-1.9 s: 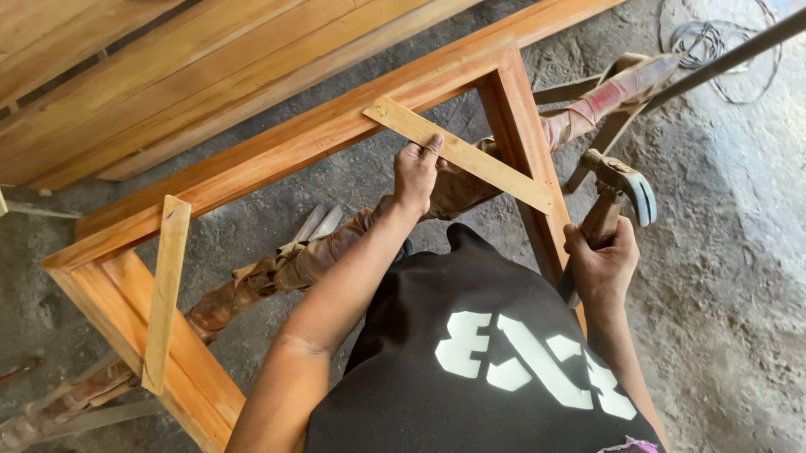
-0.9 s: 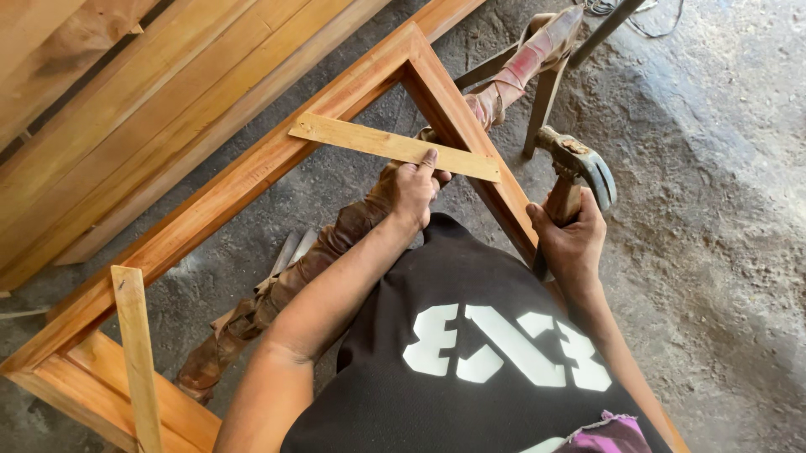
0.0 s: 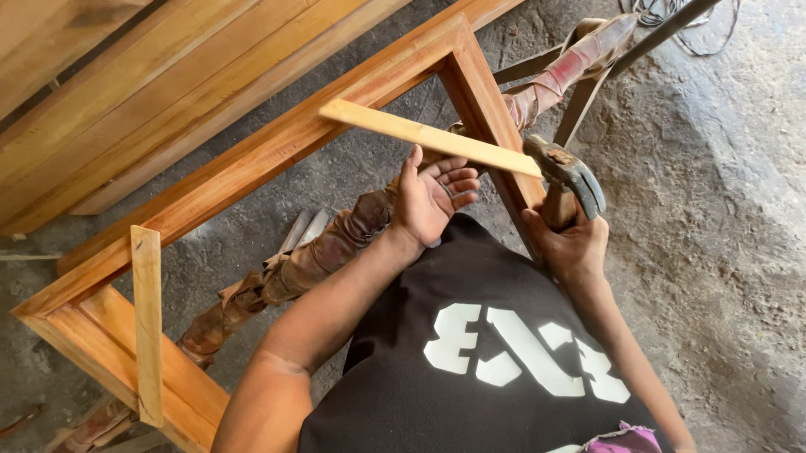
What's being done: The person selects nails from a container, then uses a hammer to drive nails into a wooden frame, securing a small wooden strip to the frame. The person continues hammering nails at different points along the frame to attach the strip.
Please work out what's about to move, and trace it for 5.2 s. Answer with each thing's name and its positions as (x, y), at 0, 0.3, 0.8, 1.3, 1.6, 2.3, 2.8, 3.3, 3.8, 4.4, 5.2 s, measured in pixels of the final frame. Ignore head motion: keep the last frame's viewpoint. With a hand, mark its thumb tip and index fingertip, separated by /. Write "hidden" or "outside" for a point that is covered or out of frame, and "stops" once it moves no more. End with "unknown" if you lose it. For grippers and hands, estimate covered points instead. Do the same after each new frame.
claw hammer with wooden handle: (562, 195) (529, 166) (583, 176) (594, 192) (582, 191) (577, 187) (499, 184) (458, 165) (509, 165) (625, 234) (578, 217)
small light wooden strip: (431, 138) (432, 120) (435, 138) (421, 144) (421, 143) (426, 141) (404, 134) (404, 134) (404, 134) (426, 143) (427, 144)
small metal nail: hidden hidden hidden hidden hidden hidden hidden hidden (484, 187) (525, 169) (530, 172)
left hand: (413, 152)/(457, 168) (444, 145)/(452, 155) (434, 118)/(434, 133) (425, 139)/(421, 137) (426, 137)/(421, 134) (425, 139)/(425, 139) (361, 144)/(419, 142) (386, 143)/(442, 136) (463, 202)/(473, 189) (525, 165)/(527, 161) (534, 171)/(537, 164)
right hand: (528, 212)/(544, 202) (500, 190)/(517, 178) (545, 192)/(563, 194) (553, 204)/(571, 206) (543, 206)/(560, 207) (537, 205)/(553, 205) (473, 208)/(489, 170) (447, 186)/(462, 161) (483, 195)/(500, 178) (593, 258)/(606, 240) (557, 248)/(594, 215)

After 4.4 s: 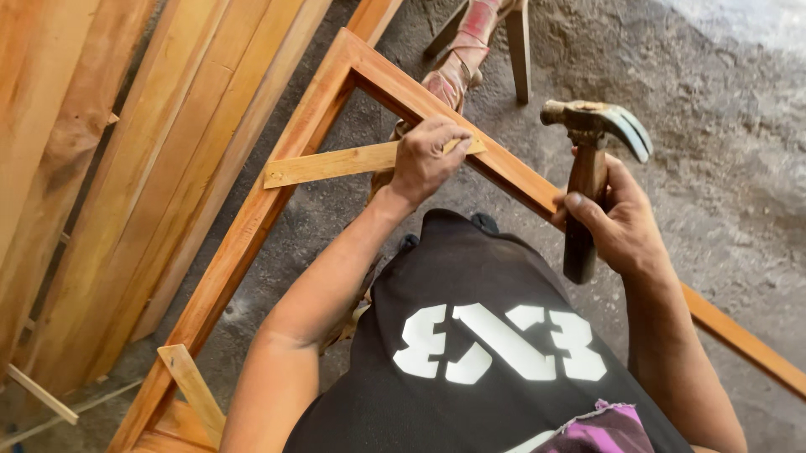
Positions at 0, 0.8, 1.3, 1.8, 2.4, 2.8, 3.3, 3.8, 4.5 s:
claw hammer with wooden handle: (588, 164) (538, 167) (530, 164) (517, 169) (524, 166) (523, 162) (526, 168) (550, 150) (551, 162)
left hand: (464, 141)/(465, 136) (477, 141)/(477, 134) (476, 140)/(472, 137) (477, 138)/(474, 133) (458, 162)/(441, 141) stops
right hand: (567, 200)/(574, 176) (532, 204)/(551, 159) (520, 197)/(531, 158) (516, 199)/(524, 154) (522, 202)/(534, 157) (517, 196)/(526, 156) (514, 202)/(528, 167) (530, 188)/(558, 146) (530, 195)/(559, 155)

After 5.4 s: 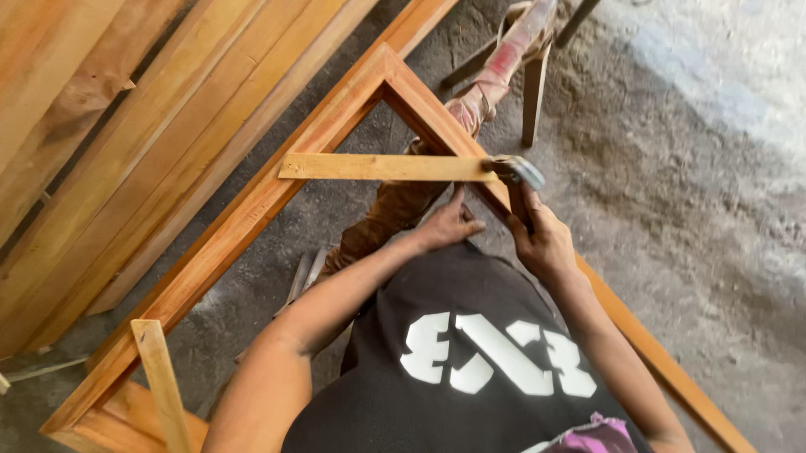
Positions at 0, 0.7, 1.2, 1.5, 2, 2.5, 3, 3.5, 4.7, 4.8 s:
claw hammer with wooden handle: (516, 186) (552, 165) (410, 178) (401, 171) (366, 181) (414, 180) (351, 184) (320, 175) (336, 174) (306, 182)
small light wooden strip: (388, 167) (388, 167) (388, 167) (388, 167) (388, 167) (361, 173) (387, 175) (387, 172) (357, 166) (385, 168)
small metal nail: hidden hidden hidden hidden (364, 223) (271, 168) (283, 167) (282, 168) (276, 174) (276, 174)
handful of small nails: hidden (405, 233) (389, 207) hidden hidden hidden hidden hidden hidden hidden
left hand: (482, 228)/(461, 178) (387, 197)/(420, 198) (333, 196)/(392, 167) (362, 224)/(370, 207) (371, 226)/(368, 226) (279, 168)/(273, 168) (290, 166)/(285, 167) (289, 166)/(284, 169) (315, 182)/(276, 165) (311, 181)/(276, 164)
right hand: (522, 225)/(537, 186) (517, 209)/(547, 185) (408, 215)/(413, 173) (397, 216)/(408, 188) (378, 227)/(386, 197) (423, 221)/(432, 188) (378, 221)/(365, 171) (347, 207)/(320, 165) (350, 212)/(328, 166) (343, 212)/(315, 172)

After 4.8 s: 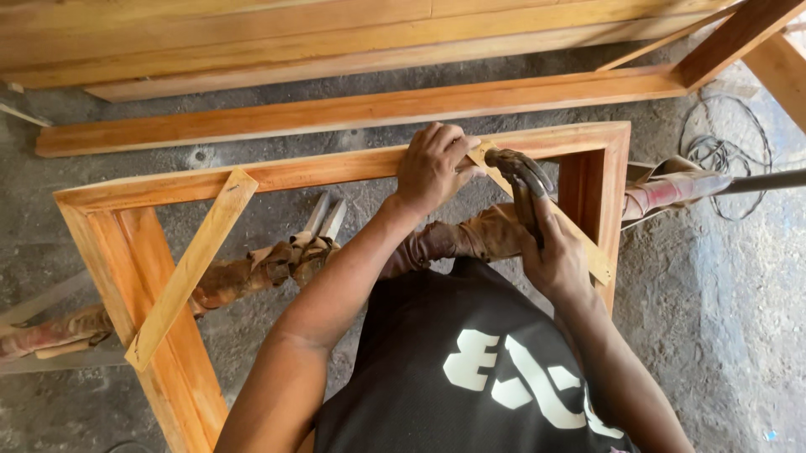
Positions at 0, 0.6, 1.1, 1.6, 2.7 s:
claw hammer with wooden handle: (523, 187) (523, 190) (554, 209) (529, 193) (530, 195)
small light wooden strip: (552, 214) (551, 218) (524, 205) (521, 207) (552, 227)
right hand: (525, 232)/(548, 189) (528, 233)/(549, 198) (533, 233)/(566, 204) (524, 232)/(547, 195) (517, 227)/(544, 189)

